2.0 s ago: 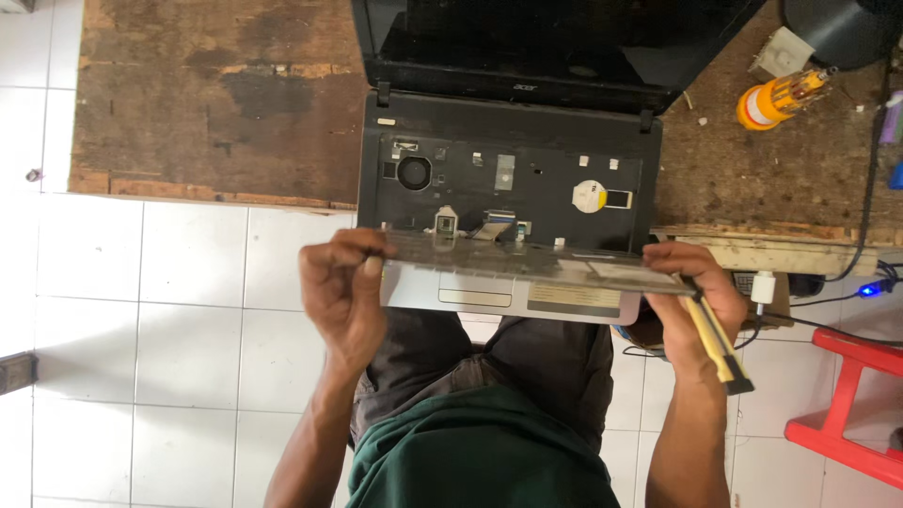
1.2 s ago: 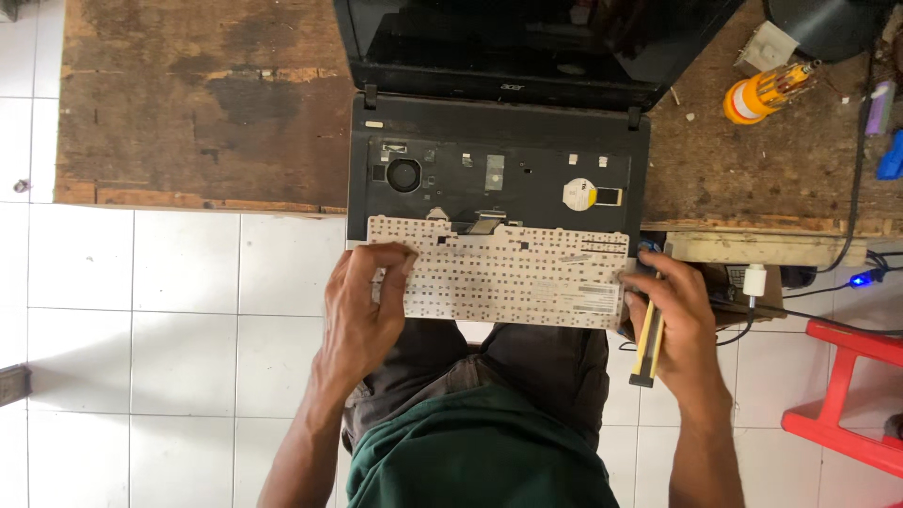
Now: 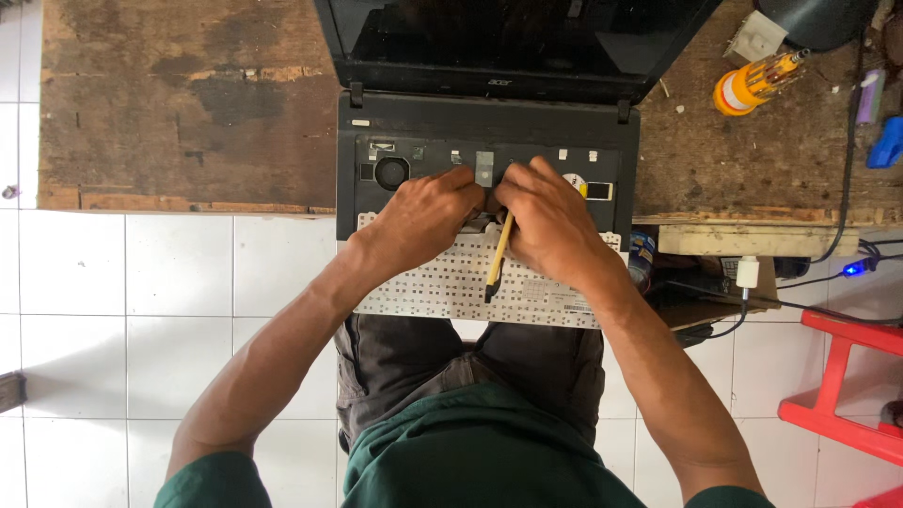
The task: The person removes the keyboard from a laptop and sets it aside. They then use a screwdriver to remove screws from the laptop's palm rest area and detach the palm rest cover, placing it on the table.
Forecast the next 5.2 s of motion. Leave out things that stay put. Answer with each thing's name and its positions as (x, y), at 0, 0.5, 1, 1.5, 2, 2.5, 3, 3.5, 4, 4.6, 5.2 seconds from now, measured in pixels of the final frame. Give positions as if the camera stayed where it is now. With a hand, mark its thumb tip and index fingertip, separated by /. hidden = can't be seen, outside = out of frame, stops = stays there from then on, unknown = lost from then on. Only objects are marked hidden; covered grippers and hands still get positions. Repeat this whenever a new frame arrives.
black laptop keyboard: (483, 274) (483, 274) (483, 274) (483, 274) (486, 274) (486, 308) (519, 209) stops
yellow utility knife: (499, 251) (502, 256) (502, 257) (511, 258) (544, 296) (544, 332) (571, 249) (641, 231) (654, 158) stops
small black keycap: hidden hidden hidden hidden hidden hidden hidden (392, 206) (379, 206) (524, 233) (648, 256)
left hand: (468, 202)/(471, 205) (463, 205)/(469, 210) (461, 209)/(468, 216) (461, 205)/(459, 213) (459, 354)/(444, 224) (448, 370)/(444, 254) (375, 229)/(391, 202) (395, 217)/(397, 195) (382, 217)/(381, 197) (473, 263)/(481, 247) (360, 232)/(395, 198)
right hand: (501, 219)/(503, 219) (498, 221)/(504, 218) (516, 223)/(508, 209) (511, 221)/(504, 211) (544, 313)/(519, 231) (512, 371)/(516, 262) (552, 280)/(554, 178) (630, 188)/(642, 159) (660, 167)/(680, 137) (482, 256)/(482, 240) (648, 260)/(659, 249)

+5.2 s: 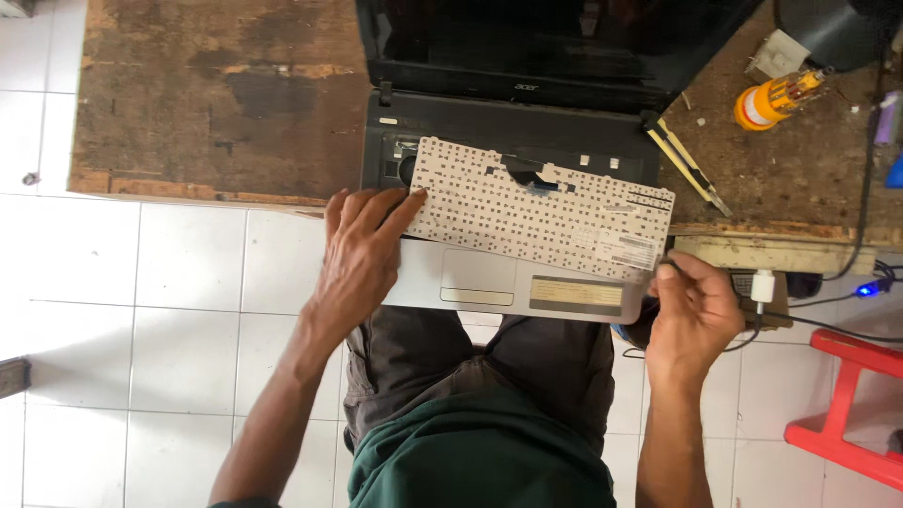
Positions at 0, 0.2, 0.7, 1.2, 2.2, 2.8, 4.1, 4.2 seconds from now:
black laptop keyboard: (542, 209) (545, 212) (571, 218) (570, 214) (570, 212) (567, 212) stops
small black keycap: (666, 264) (655, 271) (731, 248) (802, 217) (494, 165) (508, 153) (521, 161) (518, 159)
left hand: (383, 228)/(420, 195) (389, 217)/(429, 202) (427, 209)/(437, 206) (442, 198)/(442, 196) (459, 189)/(471, 175) (454, 186)/(465, 175) (473, 182)/(467, 168) (474, 181)/(468, 165)
right hand: (666, 268)/(677, 257) (653, 275)/(664, 272) (737, 250)/(745, 239) (807, 214)/(824, 220) (498, 158)/(494, 156) (514, 149)/(512, 135) (531, 165)/(513, 149) (530, 158)/(509, 148)

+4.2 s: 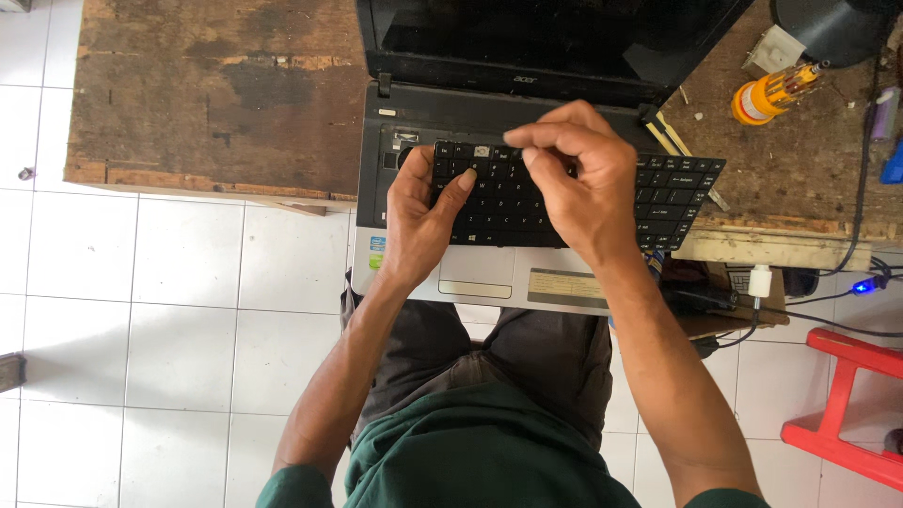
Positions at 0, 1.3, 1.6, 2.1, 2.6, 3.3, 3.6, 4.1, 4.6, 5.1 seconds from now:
black laptop keyboard: (564, 198) (572, 197) (573, 200) (576, 201) (576, 202) (575, 202) (574, 201) (577, 205) (525, 168) (434, 133)
small black keycap: (516, 148) (479, 148) (477, 155) (482, 157) (483, 159) (478, 158) hidden hidden hidden hidden
left hand: (473, 172)/(467, 155) (475, 169)/(472, 159) (471, 164)/(472, 154) (476, 166)/(470, 168) (472, 173)/(473, 164) (469, 160)/(471, 161) (470, 160)/(474, 153) (484, 167)/(475, 165) (395, 134)/(384, 136) (303, 188)/(329, 173)
right hand: (529, 148)/(508, 137) (497, 148)/(480, 140) (488, 160)/(493, 135) (492, 160)/(490, 154) (498, 158)/(493, 163) (494, 158)/(482, 160) (507, 166)/(490, 141) (518, 169)/(501, 142) (668, 198)/(671, 161) (593, 177)/(601, 133)

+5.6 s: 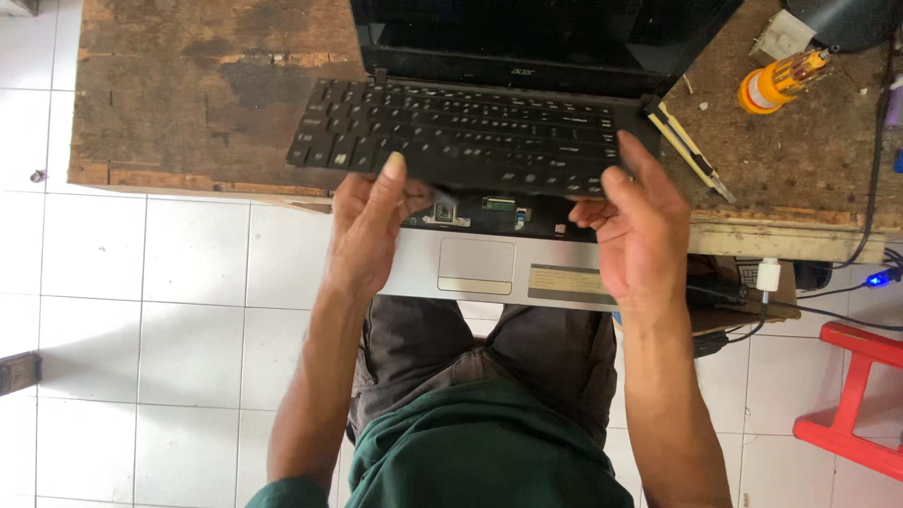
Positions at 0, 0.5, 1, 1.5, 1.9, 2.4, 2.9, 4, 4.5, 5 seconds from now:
black laptop keyboard: (459, 138) (217, 131) (227, 118) (241, 117) stops
Acer laptop: (508, 158) (508, 158) (508, 158) (508, 158) (508, 152) (510, 101) stops
small yellow screwdriver: (817, 58) (817, 58) (817, 58) (817, 58) (817, 58) (817, 58) (822, 55) (816, 100) (827, 94) (822, 95)
left hand: (398, 152)/(410, 162) (166, 171)/(175, 161) (189, 163)/(223, 166) (318, 203)/(328, 202) (381, 202)/(358, 188) (386, 154)/(360, 129) (464, 172)/(438, 128) (466, 173)/(443, 136) stops
right hand: (613, 175)/(625, 130) (620, 220)/(634, 187) (691, 177)/(707, 148) (708, 202)/(730, 180) (639, 230)/(656, 214) (636, 175)/(663, 152) (805, 64)/(831, 41) (771, 87)/(844, 65) (801, 99)/(847, 52) (789, 96)/(853, 44)

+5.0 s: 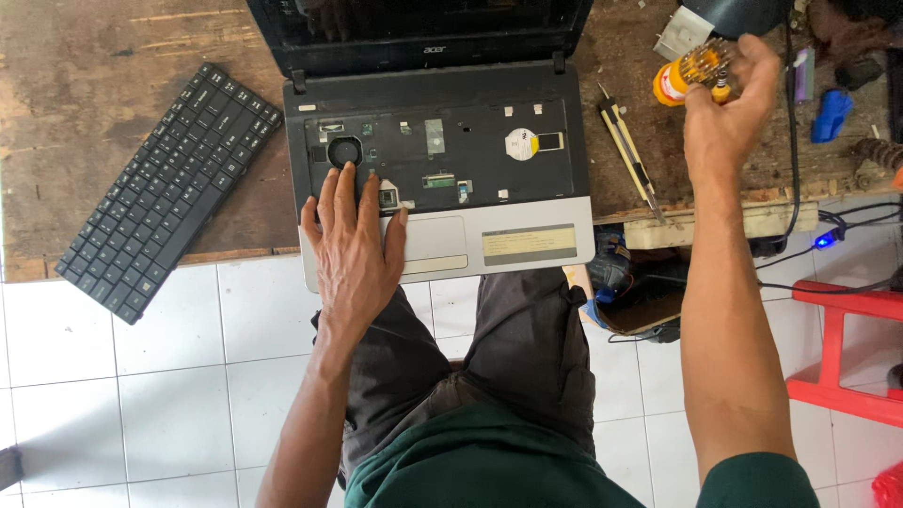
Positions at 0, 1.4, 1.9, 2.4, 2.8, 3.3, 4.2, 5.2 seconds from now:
small yellow screwdriver: (721, 92) (719, 87) (745, 102) (732, 99) (724, 88) (717, 89) (722, 89) (727, 69)
right hand: (698, 92)/(742, 39) (682, 74)/(732, 54) (723, 85)/(731, 74) (716, 83)/(726, 77) (687, 71)/(748, 58) (684, 86)/(737, 41) (687, 74)/(727, 46) (690, 61)/(745, 48)

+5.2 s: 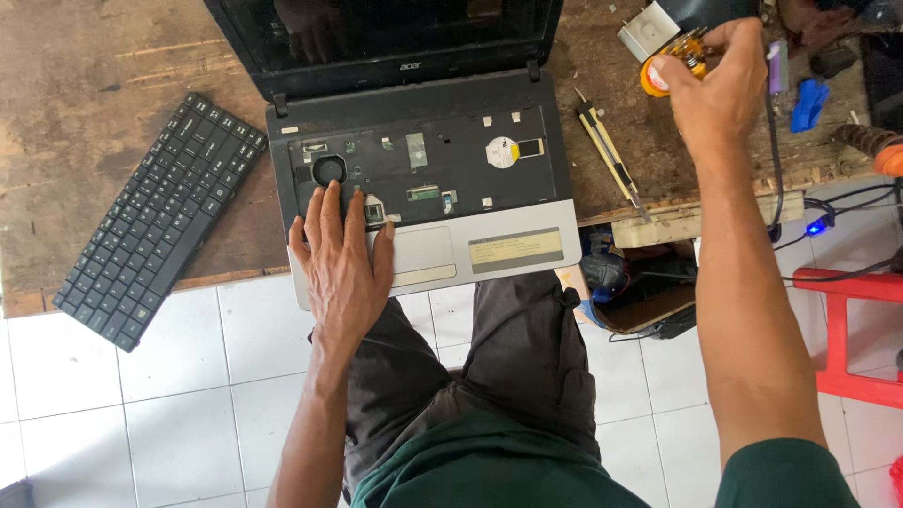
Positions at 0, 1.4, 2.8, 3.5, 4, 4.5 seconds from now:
orange screwdriver bit holder: (673, 66) (655, 80) stops
small yellow screwdriver: (697, 66) (701, 48) (687, 56) (699, 57) (569, 174) (458, 200)
left hand: (387, 227)/(360, 196) (386, 227)/(360, 196) (386, 227)/(359, 196) (407, 222)/(376, 180) (497, 216)/(486, 172) (392, 187)/(399, 178)
right hand: (662, 60)/(713, 45) (687, 48)/(704, 44) (675, 61)/(694, 59) (683, 49)/(698, 57) (517, 164)/(523, 161) (457, 215)/(447, 176)

